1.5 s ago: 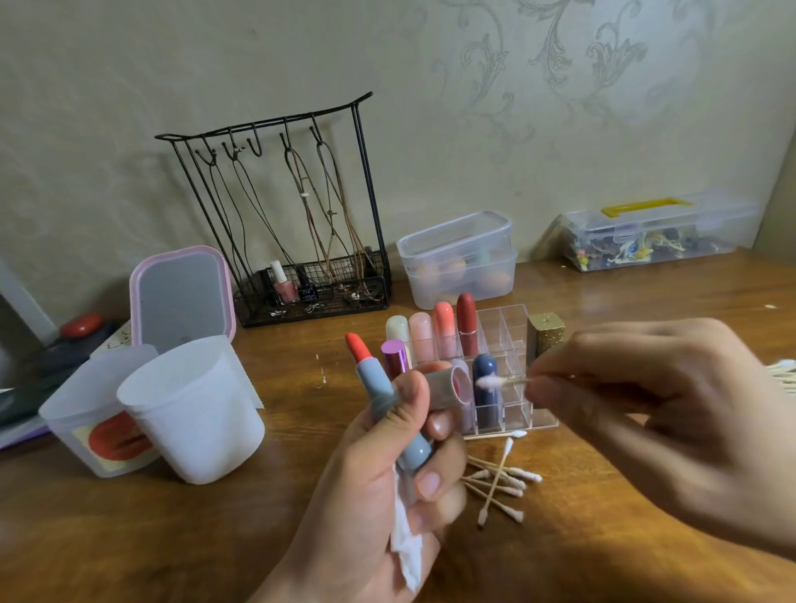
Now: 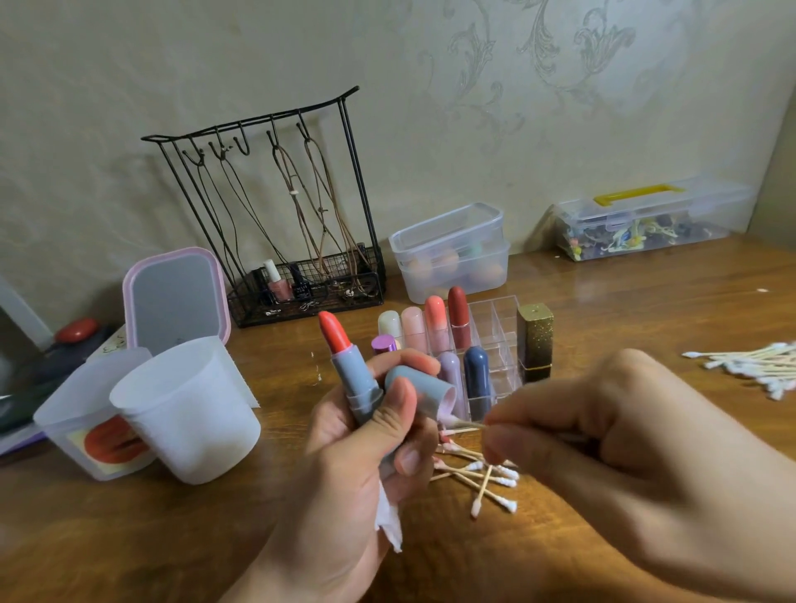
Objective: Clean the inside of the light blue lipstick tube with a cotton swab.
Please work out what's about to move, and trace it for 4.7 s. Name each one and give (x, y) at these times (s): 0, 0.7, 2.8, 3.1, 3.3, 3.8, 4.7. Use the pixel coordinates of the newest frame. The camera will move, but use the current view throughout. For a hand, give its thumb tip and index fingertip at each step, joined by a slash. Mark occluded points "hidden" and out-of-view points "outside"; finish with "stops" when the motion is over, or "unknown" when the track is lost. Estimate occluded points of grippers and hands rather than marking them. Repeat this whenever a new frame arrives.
light blue lipstick with red tip: (359, 384) (368, 388) (357, 399) (352, 397) (353, 394) (346, 389) (377, 395)
light blue lipstick cap: (420, 392) (429, 390) (398, 394) (408, 395) (422, 398) (419, 393) (447, 403)
crumpled white tissue: (388, 517) (389, 515) (373, 503) (378, 505) (383, 507) (384, 497) (404, 523)
wooden cotton swab: (491, 428) (476, 389) hidden (477, 406) (470, 408) (465, 442) hidden
left hand: (422, 385)/(441, 372) (413, 375)/(441, 378) (393, 373)/(420, 388) (394, 374)/(426, 380) (434, 411)/(436, 371) (417, 393)/(426, 360) (437, 394)/(460, 379)
right hand: (477, 450)/(519, 483) (497, 396)/(503, 420) unknown

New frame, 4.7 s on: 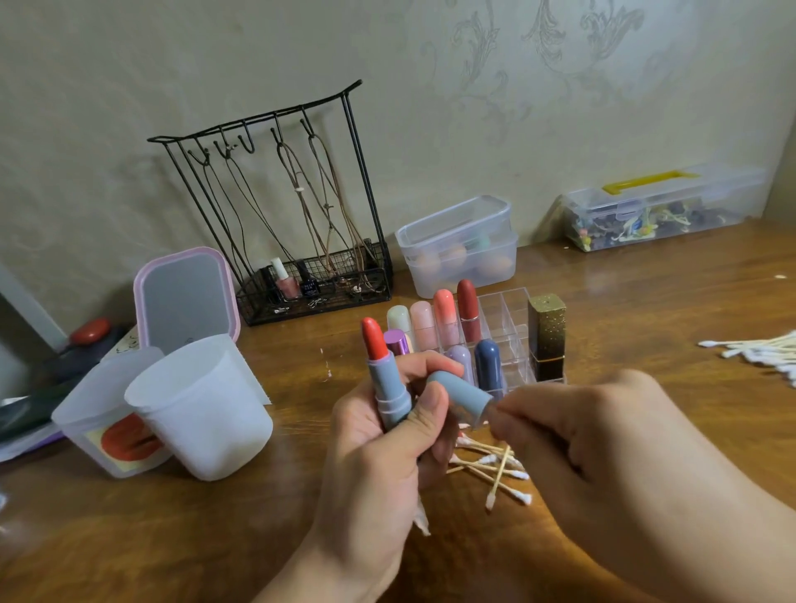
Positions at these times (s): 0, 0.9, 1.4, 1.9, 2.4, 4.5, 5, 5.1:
light blue lipstick with red tip: (389, 389) (358, 384) (385, 397) (404, 408) (407, 409) hidden hidden hidden
light blue lipstick cap: (460, 395) (407, 377) (447, 388) (462, 402) (466, 403) hidden hidden hidden
crumpled white tissue: (420, 516) (385, 485) (415, 516) (426, 530) (426, 528) hidden hidden hidden
wooden cotton swab: hidden (495, 369) (489, 383) (482, 398) (488, 396) (521, 465) stops
left hand: (450, 386)/(473, 371) (393, 371)/(413, 361) (426, 382)/(464, 378) (434, 387)/(465, 405) (450, 393)/(488, 394) unknown
right hand: (482, 429)/(495, 458) (509, 387)/(484, 348) unknown

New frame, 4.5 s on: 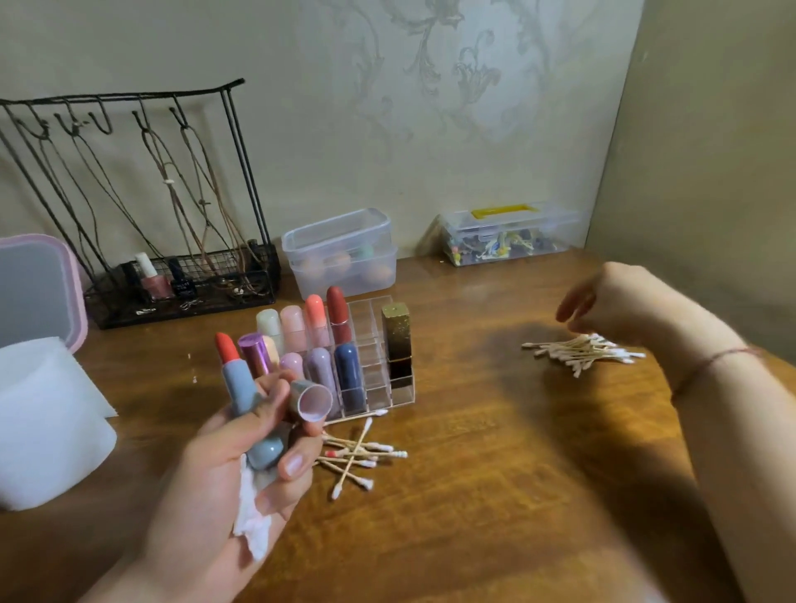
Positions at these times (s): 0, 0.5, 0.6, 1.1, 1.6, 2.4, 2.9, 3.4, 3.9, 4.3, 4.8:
light blue lipstick with red tip: hidden hidden hidden (242, 405) (237, 403) (240, 403) (243, 406) (239, 404) (241, 404) (229, 398) (220, 390)
light blue lipstick cap: hidden hidden hidden (300, 394) (296, 390) (302, 399) (306, 402) (304, 397) (307, 398) (289, 390) (281, 383)
crumpled white tissue: hidden hidden hidden (246, 514) (243, 509) (249, 517) (253, 515) (250, 513) (252, 512) (240, 504) (232, 500)
wooden cotton swab: hidden (535, 348) (535, 348) (468, 355) (318, 371) (316, 400) (315, 416) (319, 411) (316, 413) (325, 359) (359, 388)
right hand: (569, 329)/(563, 324) (523, 346)/(526, 345) (519, 336)/(519, 338) (338, 366)/(348, 391) (336, 362)/(331, 359) (332, 393)/(340, 403) (322, 413)/(339, 434) (331, 408)/(340, 427) (327, 411)/(333, 429) (316, 367)/(336, 368) (347, 357)/(341, 355)

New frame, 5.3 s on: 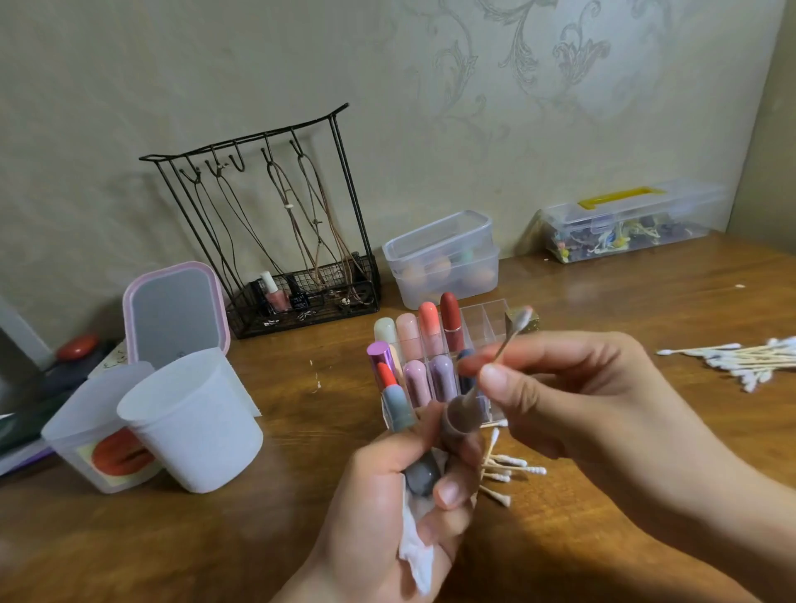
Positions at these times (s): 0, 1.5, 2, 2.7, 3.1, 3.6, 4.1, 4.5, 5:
light blue lipstick with red tip: (403, 425) (381, 401) (375, 400) (346, 404) (377, 410) (382, 407) (366, 390) (373, 395) (363, 388)
light blue lipstick cap: (461, 416) (450, 408) (442, 403) (395, 385) (444, 406) (450, 408) (430, 391) (436, 403) (424, 392)
crumpled white tissue: (415, 545) (411, 548) (405, 531) (370, 498) (407, 533) (414, 542) (401, 532) (397, 526) (392, 520)
wooden cotton swab: (498, 357) hidden (471, 400) (462, 399) (464, 413) (468, 400) (472, 388) stops
left hand: (446, 413)/(478, 417) (428, 397)/(424, 386) (422, 391)/(428, 387) (381, 376)/(406, 384) (430, 396)/(446, 395) (433, 393)/(442, 395) (416, 383)/(424, 366) (423, 391)/(427, 368) (409, 378)/(416, 366)
right hand: (484, 394)/(456, 387) (484, 423)/(489, 444) (478, 433)/(487, 449) (485, 407)/(490, 418) (472, 409)/(476, 428) (476, 409)/(480, 427) (484, 402)/(493, 422) (470, 424)/(478, 442) (470, 409)/(477, 429)

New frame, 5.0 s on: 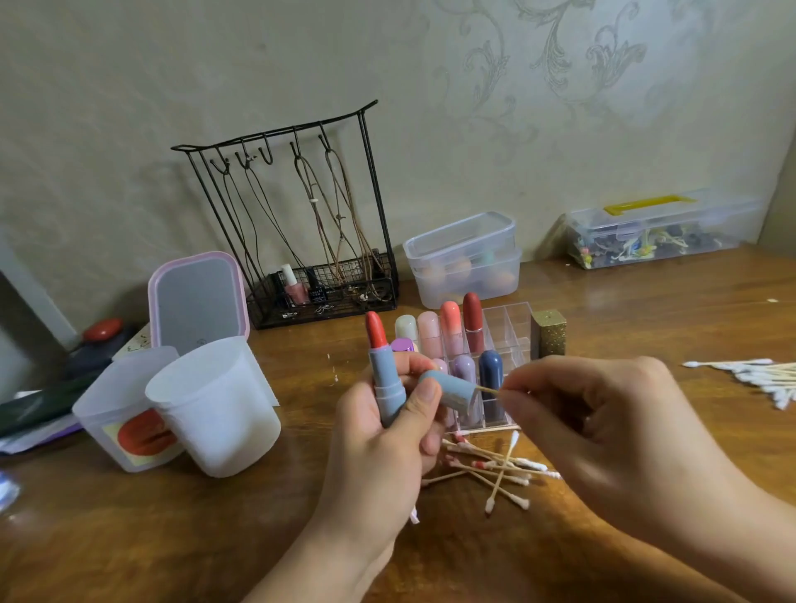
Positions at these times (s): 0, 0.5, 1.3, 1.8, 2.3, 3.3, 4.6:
light blue lipstick with red tip: (388, 383) (397, 383) (379, 377) (348, 367) (358, 379) (400, 392) (399, 387)
light blue lipstick cap: (449, 390) (458, 389) (437, 389) (413, 367) (410, 366) (471, 399) (467, 386)
crumpled white tissue: (414, 515) (409, 511) (401, 506) (379, 480) (378, 479) (429, 529) hidden
wooden cotton swab: (493, 390) (494, 392) (490, 432) (491, 423) (486, 400) (498, 401) hidden
left hand: (434, 375)/(441, 364) (448, 383)/(452, 366) (419, 371)/(425, 362) (393, 358)/(405, 351) (394, 363)/(415, 366) (451, 389)/(455, 373) (458, 369)/(443, 365)
right hand: (496, 410)/(503, 430) (496, 411)/(503, 431) (493, 436)/(507, 462) (509, 432)/(517, 446) (499, 416)/(508, 425) (488, 422)/(496, 432) (486, 399)/(497, 430)

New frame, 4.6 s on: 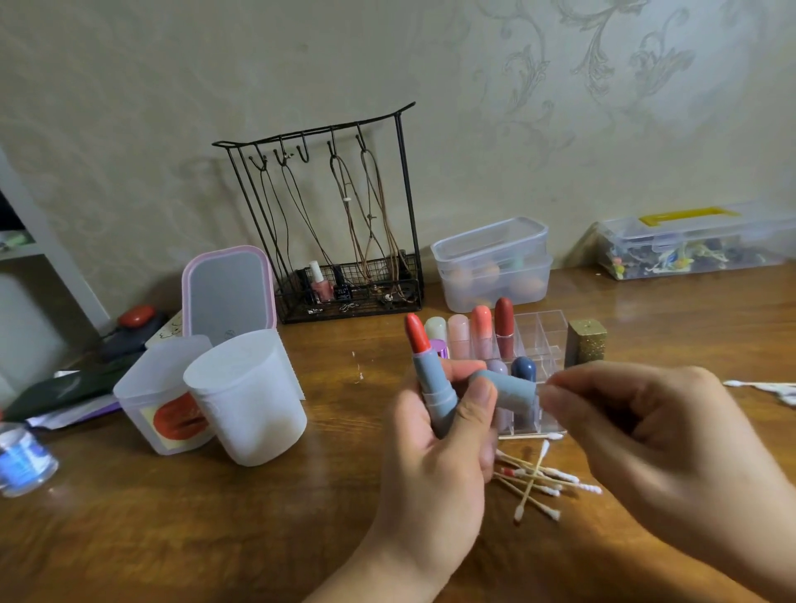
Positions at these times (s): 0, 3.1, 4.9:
light blue lipstick cap: (506, 392) hidden (497, 408)

